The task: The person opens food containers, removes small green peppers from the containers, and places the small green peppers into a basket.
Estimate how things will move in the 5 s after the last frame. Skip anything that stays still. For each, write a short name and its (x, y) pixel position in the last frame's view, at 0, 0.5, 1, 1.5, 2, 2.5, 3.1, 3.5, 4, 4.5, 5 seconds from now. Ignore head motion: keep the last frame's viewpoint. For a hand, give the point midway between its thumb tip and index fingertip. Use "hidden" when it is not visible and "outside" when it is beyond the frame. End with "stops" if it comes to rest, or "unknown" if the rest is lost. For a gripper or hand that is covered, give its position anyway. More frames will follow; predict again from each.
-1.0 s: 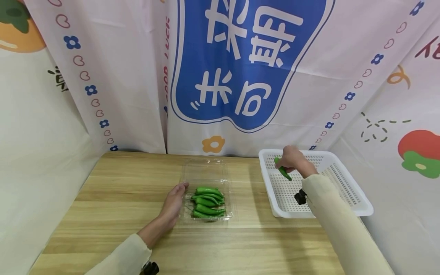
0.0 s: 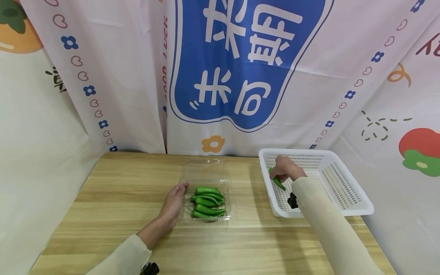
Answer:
small green pepper: (276, 180) (276, 186) (276, 187) (276, 188) (276, 190) stops
right hand: (268, 176) (267, 180) (265, 180) (266, 179) (265, 178) (267, 175) (271, 170) (270, 164) (258, 158) (240, 162) (221, 174)

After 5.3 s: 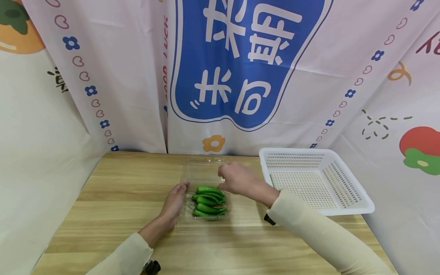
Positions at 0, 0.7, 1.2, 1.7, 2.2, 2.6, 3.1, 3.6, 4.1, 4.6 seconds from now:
small green pepper: (209, 209) (209, 209) (209, 209) (205, 209) (205, 209) (205, 208) (206, 204) (207, 201) (209, 195) (215, 189)
right hand: (214, 181) (207, 200) (204, 209) (206, 207) (202, 211) (202, 212) (204, 209) (205, 207) (206, 200) (210, 196)

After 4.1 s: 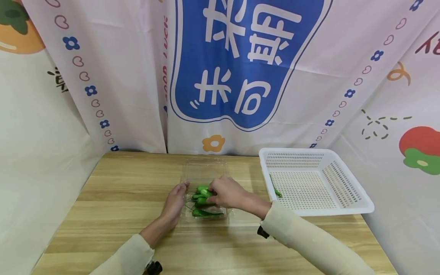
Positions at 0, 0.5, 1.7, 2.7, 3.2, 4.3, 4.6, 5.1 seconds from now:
small green pepper: (209, 195) (215, 189) (241, 172) (271, 160) (280, 166) (285, 174) (286, 174) (284, 178)
right hand: (206, 200) (210, 196) (233, 179) (263, 166) (271, 164) (275, 170) (274, 171) (272, 175)

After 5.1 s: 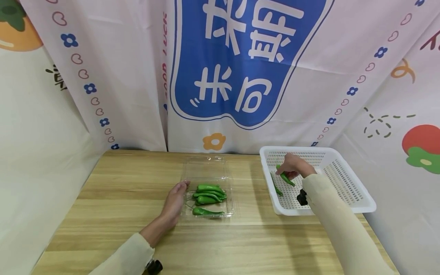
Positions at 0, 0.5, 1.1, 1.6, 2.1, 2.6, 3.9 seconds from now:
small green pepper: (285, 176) (282, 181) (280, 183) stops
right hand: (273, 174) (272, 178) (270, 180) (269, 181) (270, 177) (271, 168) (243, 168)

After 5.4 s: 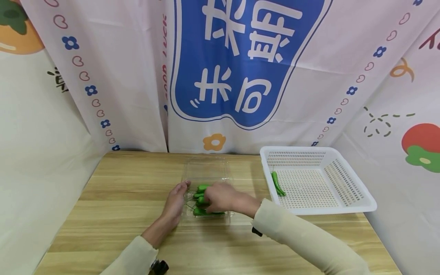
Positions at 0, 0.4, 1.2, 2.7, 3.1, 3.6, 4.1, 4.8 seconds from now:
small green pepper: (205, 212) (203, 212) (202, 212) (208, 204) (208, 200) (210, 196) (214, 191) (232, 182)
right hand: (205, 209) (202, 212) (199, 212) (202, 204) (200, 201) (201, 198) (206, 194) (223, 182)

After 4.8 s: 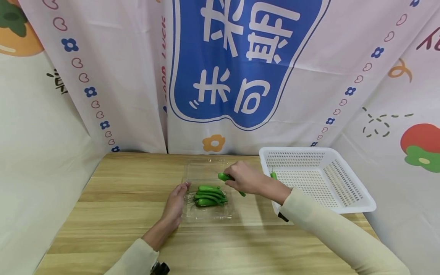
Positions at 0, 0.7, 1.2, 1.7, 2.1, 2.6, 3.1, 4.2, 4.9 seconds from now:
small green pepper: (232, 183) (249, 170) (264, 164) (275, 160) (281, 160) (287, 165) (288, 172) (286, 180) (284, 183)
right hand: (222, 183) (239, 171) (253, 165) (265, 158) (271, 159) (278, 165) (280, 171) (276, 178) (275, 178)

